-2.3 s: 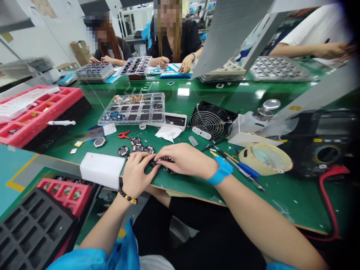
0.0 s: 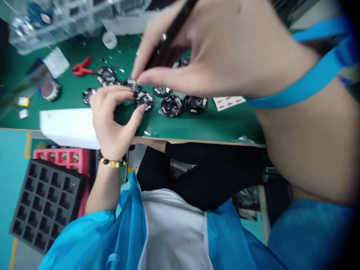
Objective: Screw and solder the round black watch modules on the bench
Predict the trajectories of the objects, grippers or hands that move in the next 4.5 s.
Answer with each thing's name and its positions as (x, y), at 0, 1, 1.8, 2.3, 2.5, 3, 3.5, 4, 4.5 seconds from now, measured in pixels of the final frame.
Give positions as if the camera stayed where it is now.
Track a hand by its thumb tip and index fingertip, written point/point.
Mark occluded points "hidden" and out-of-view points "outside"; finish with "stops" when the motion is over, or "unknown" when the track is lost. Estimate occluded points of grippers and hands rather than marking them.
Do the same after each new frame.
black tweezers: (169, 36) (155, 49) (148, 82) (148, 90) (148, 90) (150, 56) (150, 52) (148, 53) (159, 24)
round black watch module: (132, 88) (125, 89) (127, 90) (123, 89) (123, 89) (125, 85) stops
left hand: (146, 107)/(135, 99) (121, 103)/(121, 105) (131, 104)/(134, 105) (130, 105)/(133, 106) (130, 105)/(133, 106) (130, 104)/(131, 106) (129, 100)/(127, 100) (124, 99)/(128, 96) (99, 110)/(103, 105)
right hand: (141, 76)/(133, 77) (136, 69)/(134, 73) (139, 89)/(131, 88) (140, 94)/(131, 95) (140, 93)/(130, 94) (135, 68)/(126, 67) (130, 73)/(126, 78) (129, 76)/(124, 79) (132, 56)/(131, 63)

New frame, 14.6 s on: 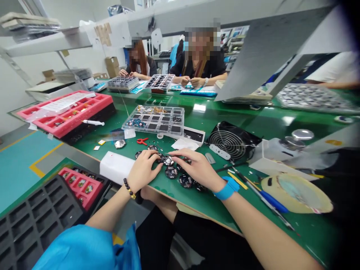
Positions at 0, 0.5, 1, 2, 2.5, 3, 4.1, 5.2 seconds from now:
black tweezers: (181, 157) (177, 163) (174, 164) hidden hidden hidden (178, 160) (176, 159)
round black watch module: (168, 160) (160, 160) stops
left hand: (162, 163)/(162, 161) (163, 165)/(161, 150) (163, 165)/(162, 153) (160, 163)/(160, 154) (160, 163)/(161, 158) (160, 163)/(161, 158) (163, 164)/(160, 156) (162, 165)/(161, 163)
right hand: (174, 157)/(169, 155) (170, 165)/(165, 162) (169, 166)/(164, 163) (168, 168)/(161, 166) (166, 167)/(162, 165) (165, 166)/(161, 164) (169, 161)/(165, 159) (169, 160)/(166, 158)

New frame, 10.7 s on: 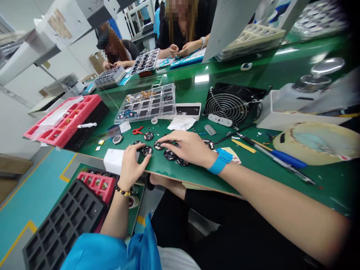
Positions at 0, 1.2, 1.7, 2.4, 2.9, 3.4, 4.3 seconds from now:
black tweezers: (170, 142) (166, 155) (166, 155) (166, 160) (166, 155) (165, 157) (168, 152)
round black watch module: (146, 151) (152, 157) stops
left hand: (150, 154)/(146, 145) (158, 159)/(152, 153) (158, 160)/(152, 155) (156, 158)/(152, 156) stops
right hand: (162, 145)/(158, 143) (161, 157)/(154, 157) (161, 158)/(155, 155) (160, 161)/(154, 160) (161, 158)/(155, 155) stops

